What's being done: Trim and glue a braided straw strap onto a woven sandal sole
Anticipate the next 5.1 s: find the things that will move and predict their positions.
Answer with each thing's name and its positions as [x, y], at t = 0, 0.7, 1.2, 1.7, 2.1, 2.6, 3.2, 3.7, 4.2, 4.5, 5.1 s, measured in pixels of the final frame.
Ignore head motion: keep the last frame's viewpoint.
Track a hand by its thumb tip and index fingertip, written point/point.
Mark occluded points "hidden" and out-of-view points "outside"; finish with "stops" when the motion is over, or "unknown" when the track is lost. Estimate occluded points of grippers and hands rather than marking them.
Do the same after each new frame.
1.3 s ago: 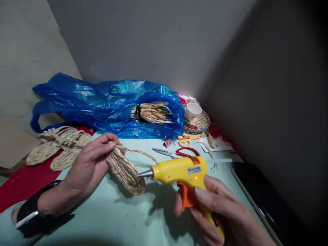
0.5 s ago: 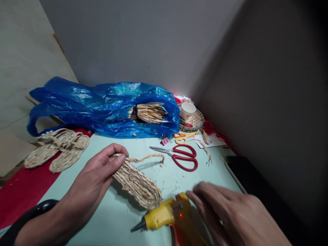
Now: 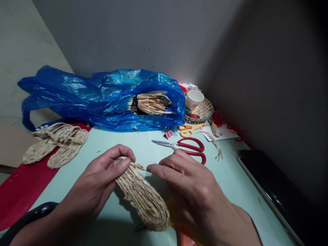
woven straw sole with braided tail: [141, 195] [138, 194] [135, 196] [136, 199] [134, 193] [139, 191] [140, 187] [139, 183] [144, 176] [146, 179] [148, 182]
left hand: [138, 157]/[132, 160] [142, 160]/[139, 170] [139, 162]/[137, 171] [140, 164]/[138, 174] [137, 160]/[136, 170] [143, 170]/[142, 171] [135, 166]/[133, 169] [139, 164]/[134, 166] [135, 158]/[137, 162] [137, 164]/[139, 169] [138, 171]/[150, 173]
right hand: [166, 178]/[149, 178] [159, 194]/[150, 197] [152, 197]/[142, 200] [146, 180]/[142, 197] [142, 194]/[135, 187] [151, 186]/[144, 172] [158, 185]/[150, 172] [156, 187]/[146, 182] [158, 180]/[151, 171] [159, 183]/[149, 171] [160, 183]/[149, 176]

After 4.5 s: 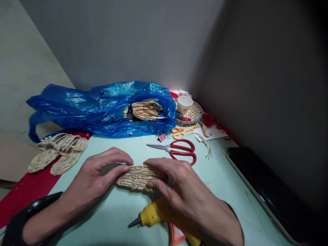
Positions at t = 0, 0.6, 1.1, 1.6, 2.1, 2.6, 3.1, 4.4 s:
woven straw sole with braided tail: [138, 178] [140, 181] [141, 178] [141, 177] [130, 164] [129, 160] [129, 160] [152, 172]
left hand: [130, 165]/[132, 169] [131, 171]/[142, 172] [139, 194]/[145, 165] [138, 185]/[142, 166] [134, 171]/[129, 160] [133, 165]/[126, 159] [132, 165]/[126, 163] [146, 160]/[150, 147]
right hand: [150, 180]/[142, 170] [151, 181]/[142, 175] [152, 179]/[144, 171] [150, 180]/[144, 170] [161, 157]/[159, 141] [168, 155]/[160, 144] [166, 159]/[156, 149] [163, 156]/[161, 140]

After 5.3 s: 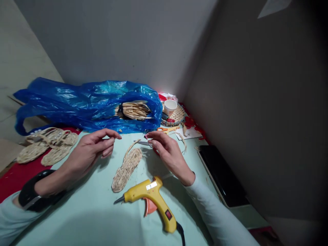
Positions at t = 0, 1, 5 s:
left hand: [118, 140]/[119, 139] [127, 129]/[125, 136] [140, 136]/[133, 141]
right hand: [153, 140]/[146, 137] [154, 135]/[153, 133] [141, 131]/[139, 139]

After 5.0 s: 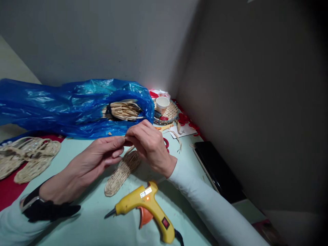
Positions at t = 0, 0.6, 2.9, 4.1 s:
woven straw sole with braided tail: [122, 174] [122, 174] [125, 172] [132, 167]
left hand: [129, 140]/[122, 146] [129, 139]/[127, 144] [124, 175]/[117, 172] [122, 156]/[123, 153]

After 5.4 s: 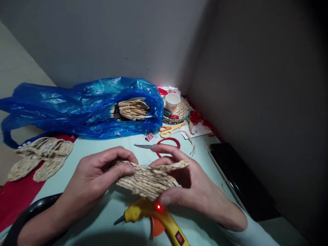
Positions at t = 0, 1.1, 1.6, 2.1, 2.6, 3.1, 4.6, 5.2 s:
woven straw sole with braided tail: [145, 181] [147, 181] [149, 177] [157, 170] [153, 183] [154, 183] [151, 185] [149, 168]
left hand: [135, 163]/[134, 169] [139, 171]/[141, 177] [144, 168]/[148, 164] [131, 152]/[132, 143] [142, 163]/[140, 174] [143, 166]/[142, 170] [152, 170]/[144, 176] [147, 170]/[146, 171]
right hand: [155, 205]/[151, 154] [151, 185]/[145, 178] [155, 173]/[153, 162] [166, 159]/[166, 152] [160, 168]/[160, 157] [161, 166]/[161, 157] [156, 174]/[156, 163] [156, 171]/[155, 162]

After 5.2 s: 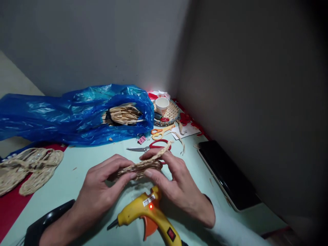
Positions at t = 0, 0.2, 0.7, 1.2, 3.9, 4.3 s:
yellow hot glue gun: [145, 206] [145, 206] [145, 206] [145, 206] hidden [177, 141]
woven straw sole with braided tail: [138, 169] [138, 174] [150, 203] [150, 202] [94, 141] [109, 159]
left hand: [137, 171]/[136, 172] [136, 174]/[141, 177] [135, 189]/[145, 198] [136, 190]/[139, 189] [81, 154]/[89, 137] [108, 154]/[108, 148]
right hand: [144, 171]/[144, 162] [148, 167]/[148, 167] [147, 170]/[149, 176] [147, 179]/[142, 171] unknown

